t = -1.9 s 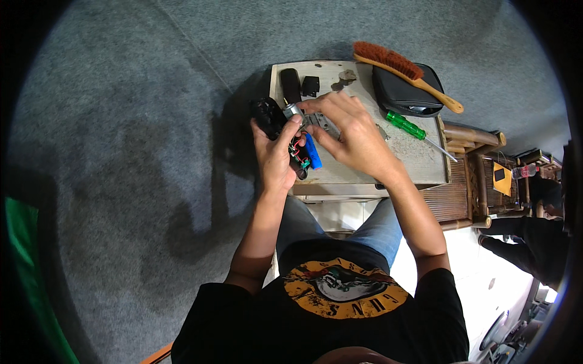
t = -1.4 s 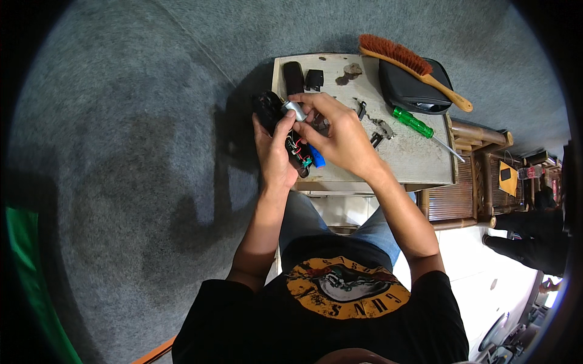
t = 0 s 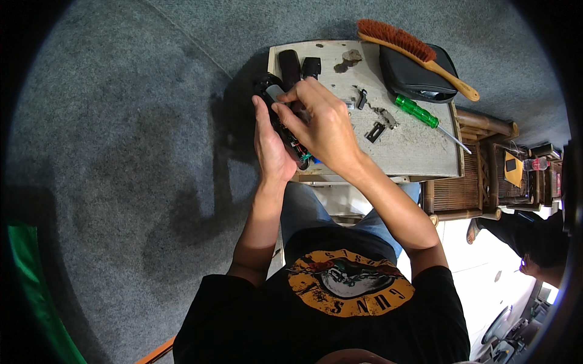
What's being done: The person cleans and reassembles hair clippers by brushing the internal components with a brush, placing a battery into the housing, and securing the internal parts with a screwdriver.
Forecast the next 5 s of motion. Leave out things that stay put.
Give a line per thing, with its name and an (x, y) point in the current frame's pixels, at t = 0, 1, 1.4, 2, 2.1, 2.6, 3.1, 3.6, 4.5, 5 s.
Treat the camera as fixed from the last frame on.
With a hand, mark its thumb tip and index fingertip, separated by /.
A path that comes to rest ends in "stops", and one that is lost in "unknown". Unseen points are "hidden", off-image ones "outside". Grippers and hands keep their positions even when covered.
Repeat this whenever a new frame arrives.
silver cylindrical motor: (276, 93) (275, 94) (275, 94) (273, 100) (272, 100) (266, 98) (267, 99) (264, 101) (280, 99) (280, 101)
blue battery: (316, 160) (316, 160) (316, 160) (316, 160) (316, 160) (316, 160) (316, 160) (314, 145) (314, 138) (306, 136)
left hand: (251, 100)/(287, 90) (249, 101)/(288, 92) (251, 101)/(289, 93) (250, 99)/(282, 85) (257, 97)/(279, 85) (268, 97)/(282, 100) (274, 98)/(279, 97) (264, 103)/(276, 88) (267, 99)/(291, 98) (257, 100)/(293, 100)
right hand: (280, 108)/(289, 101) (280, 109)/(289, 104) (280, 109)/(288, 104) (354, 124)/(353, 114) (342, 137)/(342, 124) (326, 173)/(322, 135) (321, 173)/(334, 154) (321, 163)/(335, 155) (320, 159)/(337, 154) (311, 161)/(326, 148)

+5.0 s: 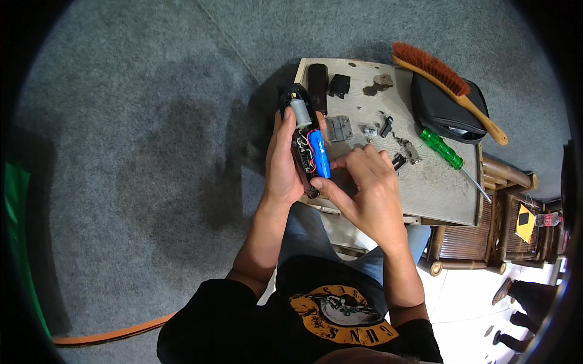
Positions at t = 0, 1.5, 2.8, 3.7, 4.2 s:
blue battery: (320, 155) (312, 163) (307, 157) (309, 156) (314, 160)
right hand: (320, 183)/(340, 172) (321, 190)/(324, 145) (327, 183)/(334, 174) (323, 182)/(334, 174) (324, 173)/(334, 162)

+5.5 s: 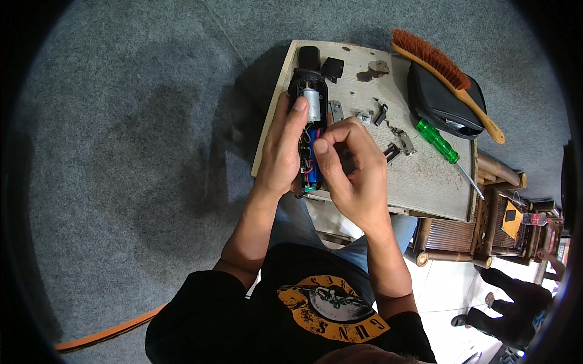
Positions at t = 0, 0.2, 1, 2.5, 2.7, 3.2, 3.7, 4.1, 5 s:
black hair clipper housing: (309, 133) (300, 131) (312, 136) (302, 137) (301, 136) (294, 131) (296, 131) (291, 130) (290, 131)
silver cylindrical motor: (312, 105) (302, 102) (320, 109) (306, 113) (303, 113) (297, 103) (300, 106) (291, 102) (289, 103)
blue battery: (312, 157) (307, 152) (313, 159) (304, 160) (304, 160) (299, 150) stops
left hand: (289, 98)/(316, 100) (276, 92)/(316, 102) (299, 102)/(322, 103) (284, 100)/(315, 110) (279, 102)/(317, 97) (259, 93)/(307, 108) (270, 99)/(302, 93) (263, 97)/(308, 106) (262, 97)/(309, 115)
right hand: (322, 144)/(327, 140) (319, 141)/(325, 125) (322, 140)/(331, 135) (310, 145)/(333, 108) (311, 145)/(335, 107) (316, 138)/(323, 126) (313, 143)/(319, 136) (341, 142)/(337, 124) (336, 81)/(337, 57)

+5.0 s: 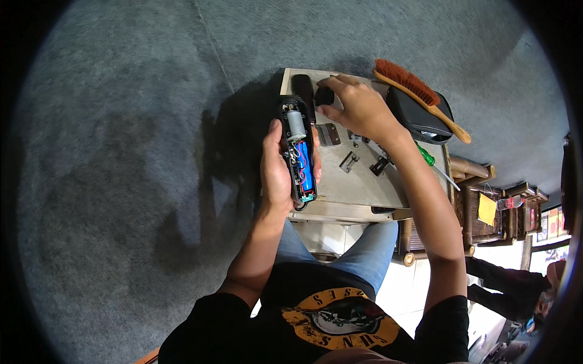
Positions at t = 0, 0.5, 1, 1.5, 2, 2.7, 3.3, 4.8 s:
black hair clipper housing: (297, 151) (299, 152) (297, 152) (297, 152) (298, 152) (306, 155) (305, 156) (313, 161)
blue battery: (304, 167) (305, 168) (303, 169) (305, 170) (305, 170) (312, 175) (312, 179) (316, 181)
small black plastic motor cover: (324, 96) (327, 103) (311, 111) (304, 124) (303, 126) (304, 128) (300, 132) (314, 133)
left hand: (271, 120)/(312, 136) (270, 123)/(312, 135) (269, 123)/(312, 134) (266, 123)/(309, 131) (268, 124)/(310, 131) (311, 131)/(314, 118) (315, 139)/(316, 124) (322, 135)/(326, 119)
right hand: (326, 105)/(326, 84) (332, 114)/(327, 91) (322, 131)/(314, 89) (314, 145)/(305, 108) (315, 146)/(305, 111) (317, 129)/(310, 103) (320, 110)/(320, 105) (363, 136)/(362, 130)

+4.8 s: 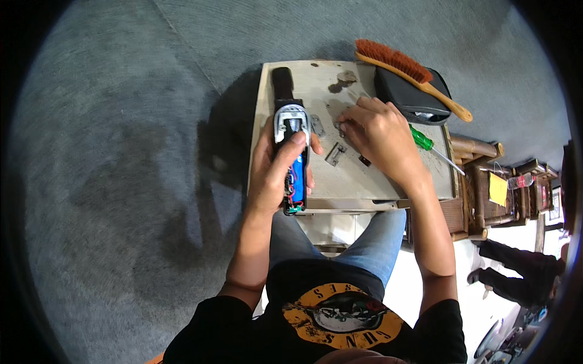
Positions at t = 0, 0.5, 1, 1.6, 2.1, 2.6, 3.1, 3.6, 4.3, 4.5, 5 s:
green-handled screwdriver: (426, 144) (426, 144) (426, 144) (426, 144) (426, 144) (426, 144) (426, 144) (426, 144) (425, 142) (430, 137) (499, 179)
tiny screw: hidden hidden hidden (325, 124) (316, 125) (316, 126) (315, 126) (311, 127) hidden hidden hidden
left hand: (296, 130)/(303, 111) (291, 129)/(292, 119) (292, 128)/(292, 119) (310, 141)/(300, 118) (315, 144)/(301, 111) (315, 143)/(302, 112) (317, 144)/(304, 114) (312, 144)/(301, 115) (304, 134)/(297, 117) (304, 133)/(295, 118) (310, 137)/(301, 118)
right hand: (348, 124)/(348, 117) (397, 132)/(397, 124) (372, 130)/(375, 127) (337, 131)/(340, 124) (325, 132)/(331, 126) (324, 134)/(330, 127) (324, 134)/(329, 127) (314, 130)/(325, 128) (419, 143)/(422, 128) (426, 140)/(429, 124) (521, 208)/(499, 164)

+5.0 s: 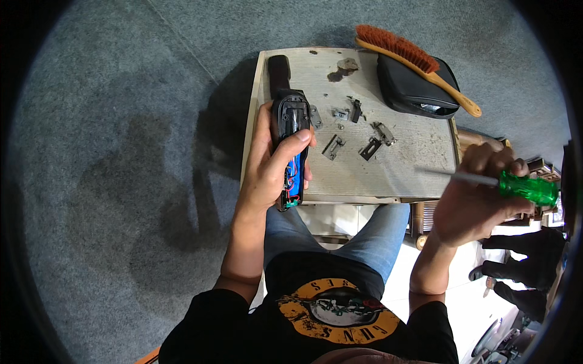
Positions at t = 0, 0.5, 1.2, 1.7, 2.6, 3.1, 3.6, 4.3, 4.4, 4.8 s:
small black plastic motor cover: (293, 119) (300, 123) stops
green-handled screwdriver: (507, 184) (423, 151) (409, 147) (401, 153) (405, 154) (404, 144) (400, 145) (399, 147) (401, 149) (399, 144)
left hand: (305, 131)/(297, 110) (315, 139)/(300, 103) (317, 140)/(301, 103) (317, 138)/(300, 105) (322, 142)/(305, 105) (319, 139)/(302, 106) (315, 137)/(299, 105) stops
right hand: (529, 218)/(509, 169) (433, 161)/(420, 135) (412, 160)/(409, 134) (391, 169)/(405, 139) (411, 170)/(462, 141) (460, 178)/(475, 133) (462, 176)/(458, 139) (455, 176)/(451, 136) (459, 179)/(453, 136) (461, 171)/(449, 126)

